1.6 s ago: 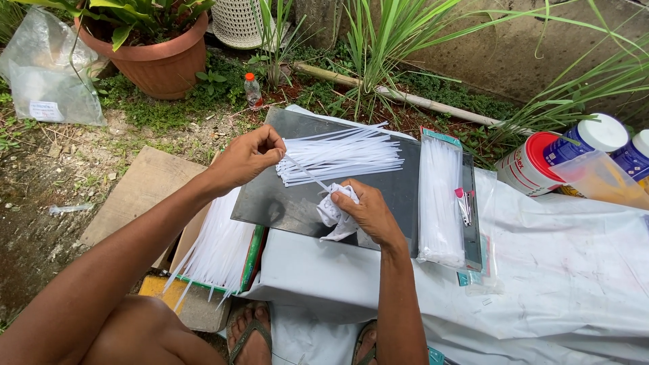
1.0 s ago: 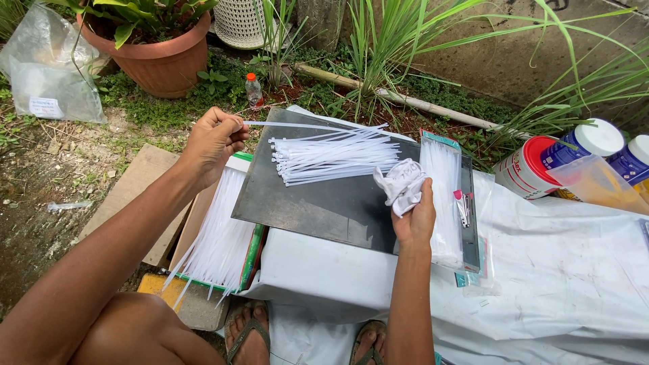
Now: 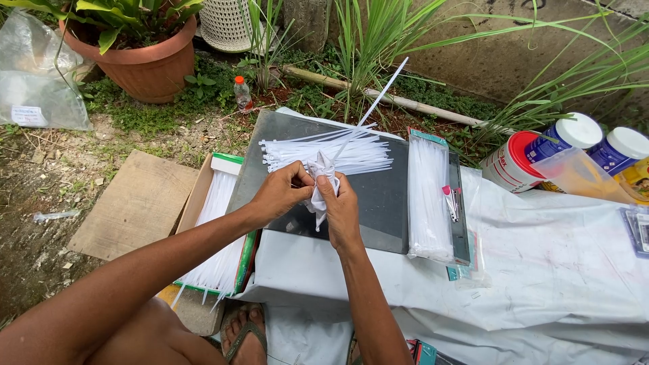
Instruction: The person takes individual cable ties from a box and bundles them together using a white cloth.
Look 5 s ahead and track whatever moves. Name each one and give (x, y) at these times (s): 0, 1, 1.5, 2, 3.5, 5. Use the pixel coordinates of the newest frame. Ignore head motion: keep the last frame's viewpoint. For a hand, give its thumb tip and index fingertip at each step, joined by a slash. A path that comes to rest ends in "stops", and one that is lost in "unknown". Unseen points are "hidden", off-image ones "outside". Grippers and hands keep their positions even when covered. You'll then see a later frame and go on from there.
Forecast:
white cloth: (321, 187) (322, 184) (320, 189) (348, 198) (399, 213) (375, 217)
white cable tie: (360, 124) (375, 116) (358, 119) (399, 131) (460, 158) (393, 148)
left hand: (314, 191)/(311, 186) (313, 193)/(311, 191) (312, 200)/(310, 198) (339, 205)/(337, 204) (388, 221)/(385, 217) (366, 222)/(363, 219)
right hand: (320, 175)/(318, 171) (320, 173)/(319, 170) (316, 181)/(316, 180) (344, 192)/(343, 195) (402, 208)/(398, 216) (376, 204)/(373, 203)

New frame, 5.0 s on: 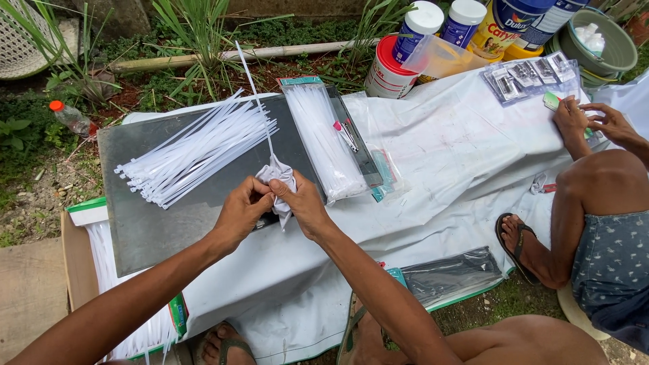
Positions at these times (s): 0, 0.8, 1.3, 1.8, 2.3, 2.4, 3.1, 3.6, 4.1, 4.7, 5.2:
white cloth: (278, 187) (341, 141) (274, 191) (374, 117) (266, 188) (273, 180) (322, 164) (266, 192) (275, 177) (308, 181) (296, 160)
white cable tie: (260, 109) (270, 90) (289, 106) (308, 137) (277, 108) (292, 134) (261, 118) (224, 112) (285, 133) (287, 122) (314, 129)
left hand: (273, 195)/(270, 194) (243, 184)/(240, 183) (268, 198)/(266, 196) (242, 187)/(240, 188) (257, 194)/(253, 194) (258, 199)/(254, 199) (231, 196)/(229, 197) (258, 205)/(253, 207) (258, 203)/(255, 204) (250, 199)/(247, 202) (257, 205)/(254, 208)
right hand: (271, 175)/(270, 174) (366, 124)/(348, 117) (273, 179)/(271, 177) (388, 112)/(381, 112) (266, 173)/(265, 173) (278, 160)/(276, 162) (333, 142)/(331, 146) (257, 180)/(256, 182) (282, 155)/(281, 159) (320, 160)/(314, 163) (300, 138)/(301, 144)

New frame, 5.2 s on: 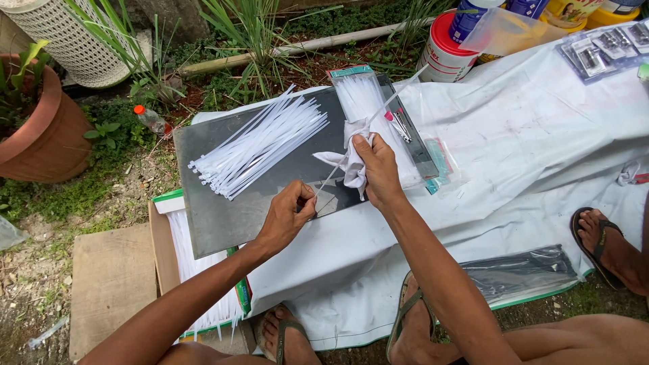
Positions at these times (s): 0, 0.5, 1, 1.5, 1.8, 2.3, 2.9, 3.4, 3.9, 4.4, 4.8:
white cloth: (350, 156) (370, 171) (319, 199) (425, 130) (321, 202) (397, 126) (348, 187) (324, 199) (327, 199) (330, 193) (329, 191)
white cable tie: (367, 124) (310, 101) (334, 109) (372, 134) (359, 122) (361, 145) (290, 140) (269, 145) hidden hidden hidden
left hand: (314, 201)/(311, 203) (299, 186)/(296, 189) (317, 203)/(313, 204) (304, 197)/(301, 200) (314, 194)/(310, 195) (302, 201)/(298, 204) (248, 170)/(249, 169) (226, 179)/(225, 176) (201, 173)/(196, 171) (203, 184)/(195, 180) (166, 183)/(163, 193)
right hand: (354, 134)/(355, 140) (384, 144)/(375, 148) (322, 177)/(322, 177) (450, 111)/(442, 104) (328, 180)/(325, 181) (415, 99)/(413, 103) (348, 166)/(352, 166) (326, 191)/(328, 186) (327, 191)/(329, 186) (329, 187)/(330, 182) (327, 194)/(327, 172)

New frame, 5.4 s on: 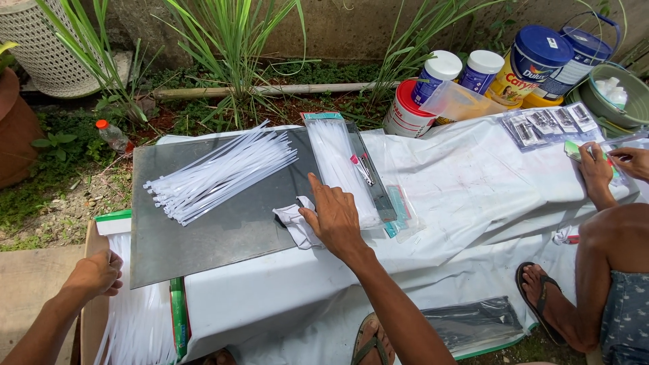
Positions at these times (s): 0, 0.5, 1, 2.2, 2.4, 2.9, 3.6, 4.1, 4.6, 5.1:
white cloth: (298, 222) (298, 222) (298, 222) (298, 222) (298, 222) (298, 222) (285, 226) (272, 224) (229, 221) (239, 223)
white cable tie: hidden hidden (101, 257) (306, 239) (295, 222) (291, 226) (283, 235) (282, 236) (308, 226) (313, 232)
left hand: (121, 264)/(121, 270) (133, 282)/(131, 284) (63, 279)/(57, 287) (275, 215)/(273, 202) (261, 192)/(269, 184) (243, 201)/(244, 206) (219, 212)/(221, 212) (223, 213)/(223, 214) (260, 220)/(257, 224) (258, 223)/(259, 225)
right hand: (302, 209)/(311, 175) (348, 197)/(361, 188) (329, 202)/(341, 183) (287, 202)/(289, 217) (280, 216)/(289, 217) (323, 202)/(337, 183) (300, 225)/(307, 209) (302, 214)/(302, 207) (259, 230)/(257, 208) (266, 228)/(270, 225)

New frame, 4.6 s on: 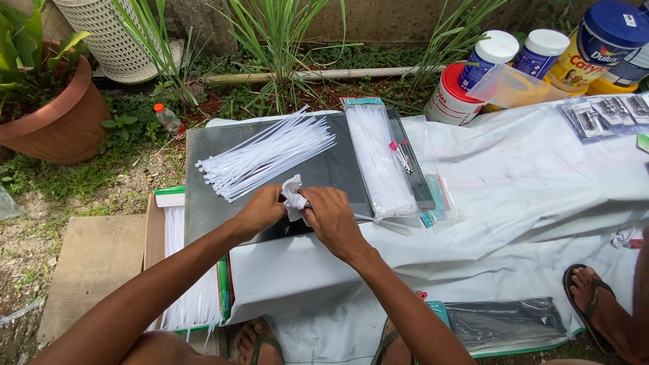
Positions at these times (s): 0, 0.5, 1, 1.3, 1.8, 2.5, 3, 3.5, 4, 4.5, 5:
white cloth: (294, 197) (301, 200) (325, 189) (388, 167) (319, 196) (352, 168) (424, 160) (307, 209) (405, 165) (358, 184) (335, 192)
white cable tie: (345, 212) (350, 217) (344, 185) (344, 161) (303, 83) (377, 153) (288, 87) (350, 166) (353, 170) (295, 137) (373, 151)
left hand: (299, 203)/(296, 207) (299, 206)/(299, 208) (279, 172)/(278, 187) (254, 155)/(258, 166) (283, 168)/(283, 177) (304, 186)/(300, 191) (265, 172)/(268, 181) (308, 199)/(305, 204) (280, 190)/(278, 195) (272, 178)/(272, 184) (309, 199)/(307, 207)
right hand: (299, 212)/(298, 191) (305, 211)/(310, 208) (348, 185)/(352, 183) (397, 163)/(405, 162) (339, 183)/(330, 175) (371, 153)/(371, 146) (436, 149)/(427, 148) (321, 188)/(319, 186) (420, 154)/(419, 147) (367, 181)/(370, 175) (352, 172)/(349, 167)

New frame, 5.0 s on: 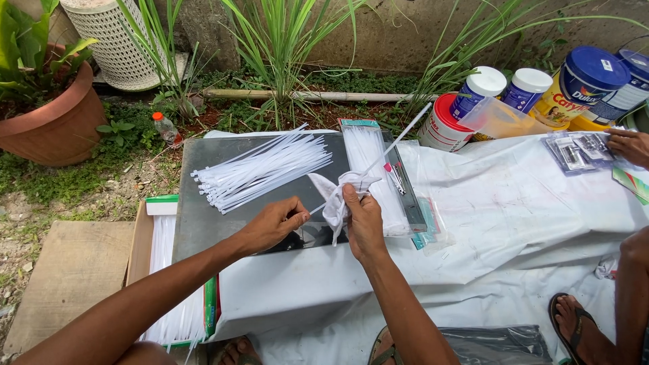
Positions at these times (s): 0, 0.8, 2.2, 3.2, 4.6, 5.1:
white cloth: (341, 199) (348, 201) (324, 208) (332, 209) (330, 212) (388, 195)
white cable tie: (369, 168) (264, 163) hidden hidden hidden hidden
white cable tie: hidden hidden hidden (220, 207) (347, 228) (324, 166)
left hand: (304, 212)/(302, 220) (225, 179)/(217, 182) (168, 256)/(166, 263) (227, 182)/(233, 186) (317, 182)/(316, 182) (242, 134)/(241, 132)
right hand: (348, 187)/(344, 183) (349, 202)/(353, 198) (333, 222)/(329, 205) (338, 209)/(335, 201) (324, 199)/(322, 200) (386, 190)/(387, 191)

